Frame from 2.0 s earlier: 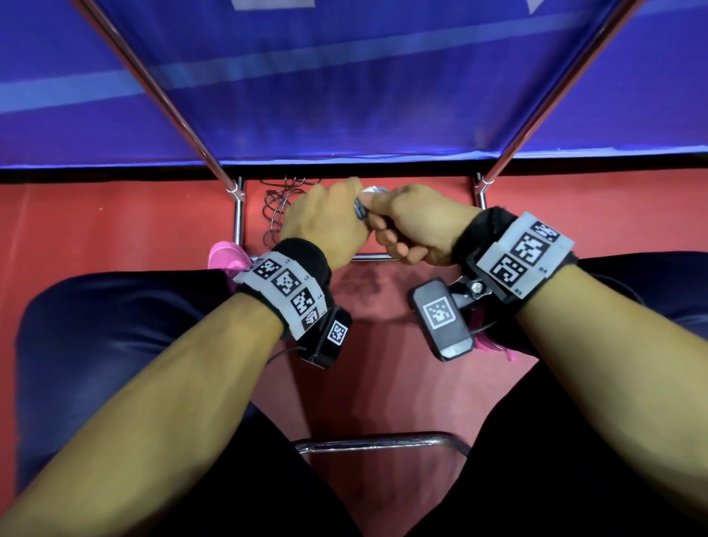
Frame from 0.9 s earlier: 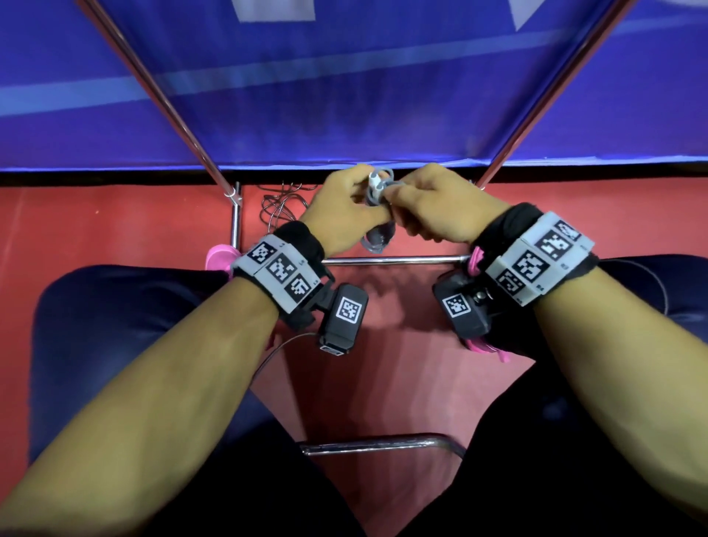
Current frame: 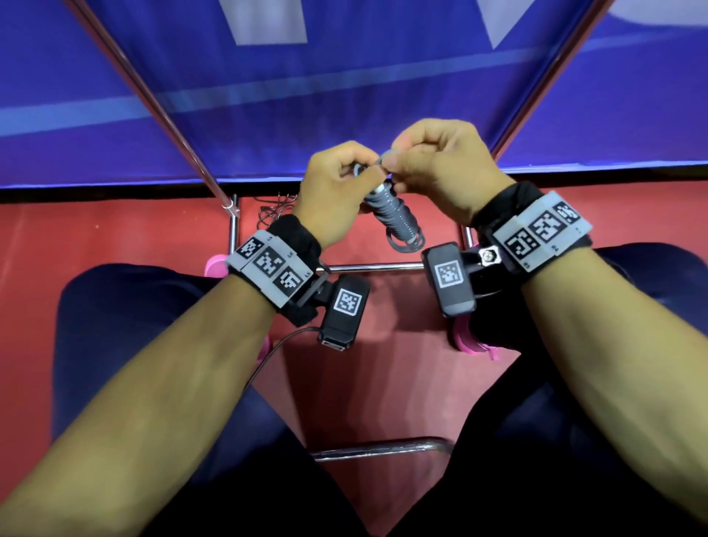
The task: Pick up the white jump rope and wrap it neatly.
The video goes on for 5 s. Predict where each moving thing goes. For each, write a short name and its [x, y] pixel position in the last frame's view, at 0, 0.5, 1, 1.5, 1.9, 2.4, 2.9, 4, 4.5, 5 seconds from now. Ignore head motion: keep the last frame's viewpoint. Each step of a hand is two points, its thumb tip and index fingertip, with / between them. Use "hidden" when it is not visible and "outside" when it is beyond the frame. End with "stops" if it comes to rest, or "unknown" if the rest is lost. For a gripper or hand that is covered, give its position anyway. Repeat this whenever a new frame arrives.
white-gray jump rope: [393, 215] [387, 87] hidden hidden hidden hidden hidden hidden hidden hidden
left hand: [384, 172]/[383, 172] outside unknown
right hand: [380, 167]/[393, 157] outside unknown

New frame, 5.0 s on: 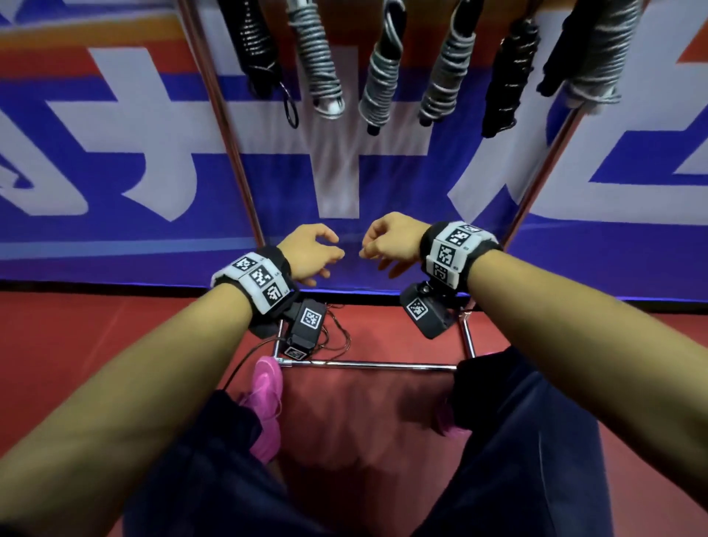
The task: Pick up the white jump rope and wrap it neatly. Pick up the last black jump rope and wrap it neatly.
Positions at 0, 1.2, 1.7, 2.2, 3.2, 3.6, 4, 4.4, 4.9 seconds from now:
black jump rope: [334, 332] [334, 332] [332, 331] [330, 329] [368, 249] [388, 135] [455, 148] [445, 225] [486, 213]
left hand: [341, 251]/[338, 245] [301, 345]/[304, 348] unknown
right hand: [359, 257]/[365, 255] [324, 342]/[318, 340] unknown

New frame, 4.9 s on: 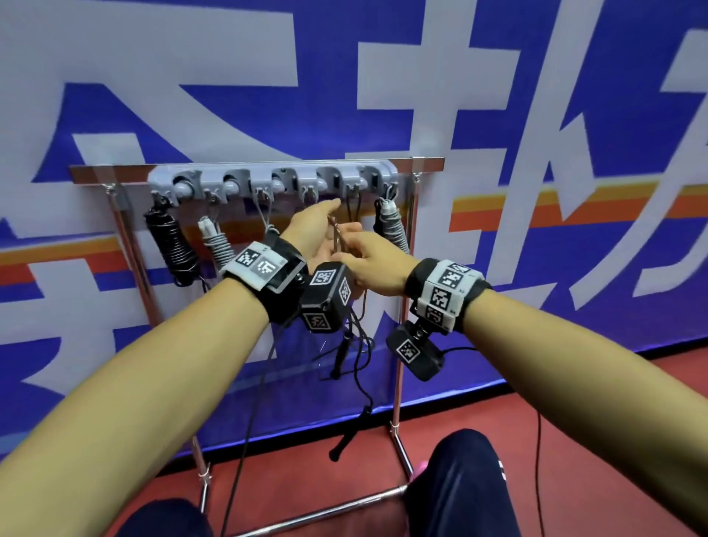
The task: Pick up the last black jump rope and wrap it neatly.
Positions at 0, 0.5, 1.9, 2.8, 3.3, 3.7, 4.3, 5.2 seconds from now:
black jump rope: [350, 343] [351, 322] [298, 368] [294, 362] [291, 364] [291, 388] [296, 424] [289, 406]
left hand: [341, 203]/[347, 223] [343, 270]/[346, 278] [276, 341]/[278, 340] [294, 346]/[307, 336] [304, 385]/[298, 372] [298, 404]/[285, 401] [303, 437]/[295, 443] [302, 403]/[306, 411]
right hand: [334, 255]/[338, 267] [346, 231]/[353, 249] [330, 351]/[341, 363] [293, 340]/[291, 343] [301, 366]/[310, 366] [302, 380]/[303, 385] [309, 410]/[307, 420] [308, 399]/[312, 402]

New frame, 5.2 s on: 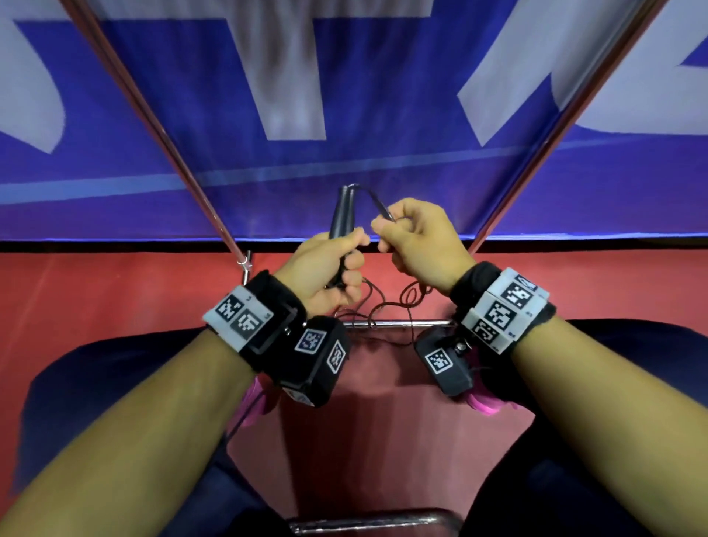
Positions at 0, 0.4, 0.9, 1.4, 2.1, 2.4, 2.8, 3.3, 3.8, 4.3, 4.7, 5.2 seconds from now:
black jump rope: [343, 225] [333, 215] [321, 215] [321, 221] [274, 198] [317, 195] [356, 266] [391, 276] [338, 204] [358, 227] [357, 237] [369, 294]
left hand: [366, 225]/[372, 239] [345, 193]/[367, 226] [330, 199]/[344, 220] [317, 197]/[337, 226] [285, 189]/[300, 212] [311, 177]/[322, 216] [339, 251]/[344, 254] [373, 228]/[360, 302] [302, 180]/[326, 220] [317, 211]/[323, 216] [328, 225]/[318, 253] [357, 246]/[339, 277]
right hand: [376, 219]/[384, 227] [371, 204]/[370, 223] [367, 213]/[364, 216] [340, 243]/[346, 257] [321, 285]/[341, 283] [348, 305]/[359, 302] [367, 287]/[373, 284] [378, 235]/[394, 236] [339, 227]/[350, 250] [345, 272]/[351, 276] [342, 288]/[348, 286] [350, 279]/[385, 267]

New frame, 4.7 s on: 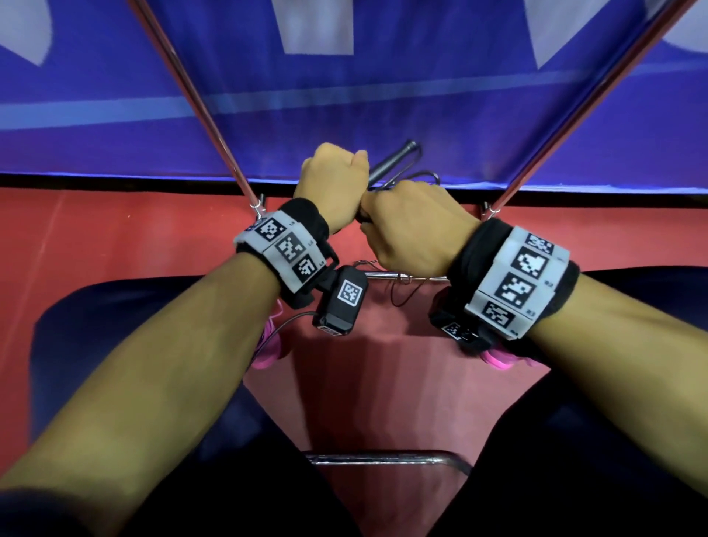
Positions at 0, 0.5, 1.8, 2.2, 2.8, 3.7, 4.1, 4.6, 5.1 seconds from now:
black jump rope: [389, 169] [400, 235] [391, 154] [390, 158] [382, 162] [428, 204] [378, 162] [381, 158] [386, 162]
left hand: [355, 156]/[344, 186] [390, 179]/[366, 215] [355, 121]/[357, 158] [357, 135]/[341, 176] [361, 126]/[336, 175] [423, 169]/[375, 224] [343, 142]/[353, 158] [357, 127]/[345, 169] [369, 133]/[358, 176]
right hand: [369, 228]/[376, 226] [381, 216]/[421, 204] [354, 187]/[364, 207] [354, 191]/[371, 223] [360, 223]/[370, 226] [393, 180]/[409, 188] [374, 183]/[372, 196] [383, 122]/[370, 184] [384, 123]/[371, 178]

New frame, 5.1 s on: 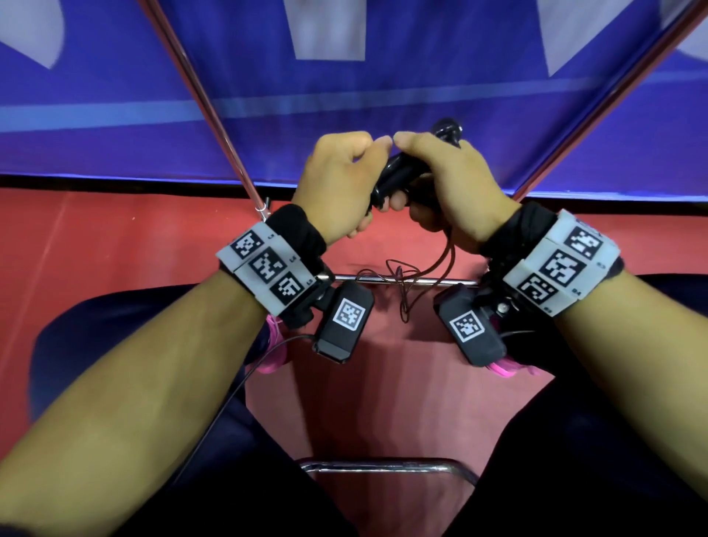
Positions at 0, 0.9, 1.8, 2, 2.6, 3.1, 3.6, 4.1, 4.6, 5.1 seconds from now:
black jump rope: [400, 169] [401, 163] [404, 159] [397, 151] [410, 238] [404, 148] [405, 156] [405, 155] [399, 154] [394, 157]
left hand: [384, 140]/[371, 183] [368, 110]/[397, 162] [382, 118]/[363, 183] [359, 114]/[341, 175] [397, 180]/[377, 213] [378, 120]/[368, 178] [369, 134]/[375, 148] [369, 122]/[352, 178] [377, 117]/[348, 165] [380, 121]/[372, 177]
right hand: [399, 131]/[386, 185] [426, 104]/[436, 146] [411, 113]/[397, 182] [375, 189]/[392, 204] [388, 227]/[417, 211] [392, 162]/[396, 169] [378, 176]/[390, 208] [374, 173]/[387, 192] [420, 120]/[422, 142] [414, 127]/[421, 145]

